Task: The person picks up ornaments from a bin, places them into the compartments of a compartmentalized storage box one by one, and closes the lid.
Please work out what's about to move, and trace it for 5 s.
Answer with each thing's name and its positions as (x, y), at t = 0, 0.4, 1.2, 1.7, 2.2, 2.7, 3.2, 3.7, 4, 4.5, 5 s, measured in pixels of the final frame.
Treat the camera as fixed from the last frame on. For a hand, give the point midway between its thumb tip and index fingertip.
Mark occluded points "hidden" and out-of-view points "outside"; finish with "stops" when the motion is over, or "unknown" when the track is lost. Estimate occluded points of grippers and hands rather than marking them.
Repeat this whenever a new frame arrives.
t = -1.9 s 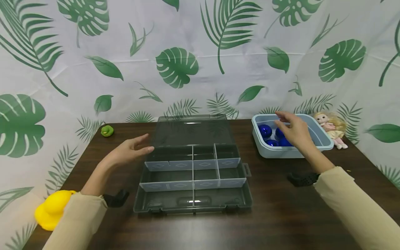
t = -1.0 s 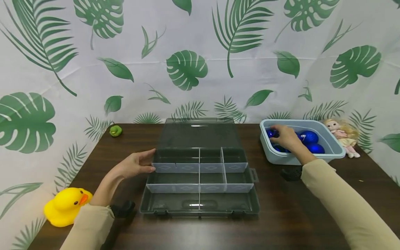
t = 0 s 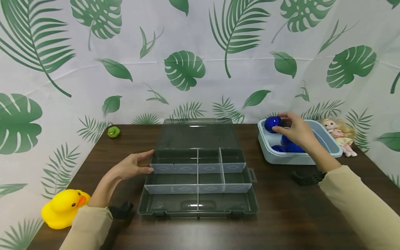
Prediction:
shiny blue ball ornament: (273, 124) (239, 126) (186, 151) (188, 156) (193, 160) stops
shiny blue ball ornament: (278, 149) (278, 149) (278, 149) (278, 149) (278, 149) (278, 149) (278, 149) (278, 146) (278, 142) (244, 128) (215, 149)
right hand: (276, 122) (245, 122) (191, 147) (190, 152) (202, 143) (264, 131) (276, 145) (276, 148) (278, 136) (250, 123) (219, 143)

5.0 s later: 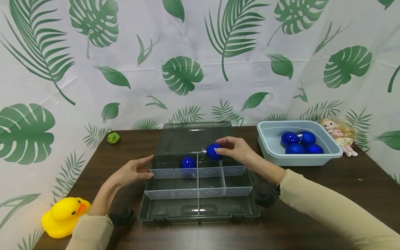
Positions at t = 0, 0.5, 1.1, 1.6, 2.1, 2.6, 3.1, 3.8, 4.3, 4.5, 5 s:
shiny blue ball ornament: (214, 152) (211, 157) (207, 163) stops
shiny blue ball ornament: (289, 139) (289, 139) (289, 139) (289, 139) (288, 139) (284, 139) (279, 139) (255, 126) (231, 150) (230, 154) (229, 158)
right hand: (218, 146) (214, 152) (242, 131) (288, 123) (293, 129) (286, 134) (282, 135) (261, 124) (237, 146) (235, 150) (233, 155)

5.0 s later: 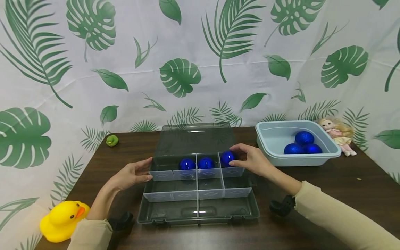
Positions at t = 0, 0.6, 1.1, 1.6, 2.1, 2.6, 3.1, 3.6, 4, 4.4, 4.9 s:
glittery blue ball ornament: (294, 149) (294, 149) (294, 149) (290, 150) (286, 150) (275, 134) (221, 149) (187, 168) (182, 172) (181, 175) (182, 183)
right hand: (232, 156) (242, 147) (289, 135) (291, 145) (285, 148) (279, 127) (226, 141) (192, 159) (188, 161) (185, 166) (186, 173)

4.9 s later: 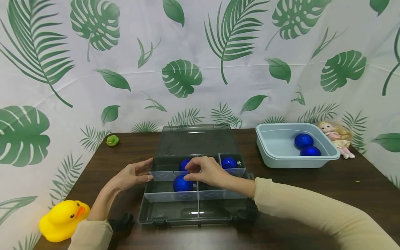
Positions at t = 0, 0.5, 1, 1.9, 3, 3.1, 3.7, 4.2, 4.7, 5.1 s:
glittery blue ball ornament: (304, 141) (304, 141) (304, 141) (299, 143) (282, 143) (282, 144) (276, 132) (225, 144) (207, 175) (208, 180)
right hand: (187, 174) (220, 141) (291, 126) (302, 133) (285, 139) (284, 139) (281, 128) (231, 138) (211, 169) (209, 175)

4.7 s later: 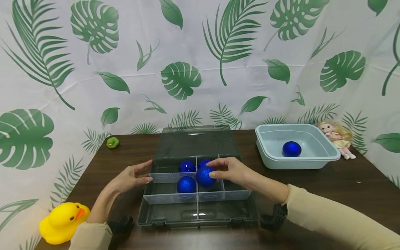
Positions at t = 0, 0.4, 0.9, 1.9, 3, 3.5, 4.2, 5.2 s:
glittery blue ball ornament: (206, 176) (207, 181) (207, 182) (207, 182) stops
matte blue ball ornament: (291, 149) (291, 149) (291, 149) (291, 149) (291, 149) (293, 149) (291, 151) (280, 139)
right hand: (210, 170) (209, 177) (210, 177) (213, 174) (287, 135) (293, 143) (292, 146) (282, 135)

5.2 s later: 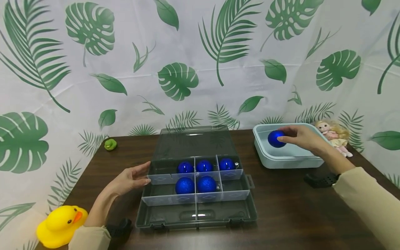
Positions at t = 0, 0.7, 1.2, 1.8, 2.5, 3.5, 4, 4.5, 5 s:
matte blue ball ornament: (277, 139) (231, 162) (231, 179) (228, 183) stops
translucent gray storage box lid: (194, 142) (194, 142) (194, 142) (194, 142) (194, 142) (194, 139) (194, 127) (193, 135) (195, 173)
right hand: (279, 134) (236, 155) (234, 174) (234, 168) (236, 141) (236, 141) (238, 130) (245, 139) (251, 163)

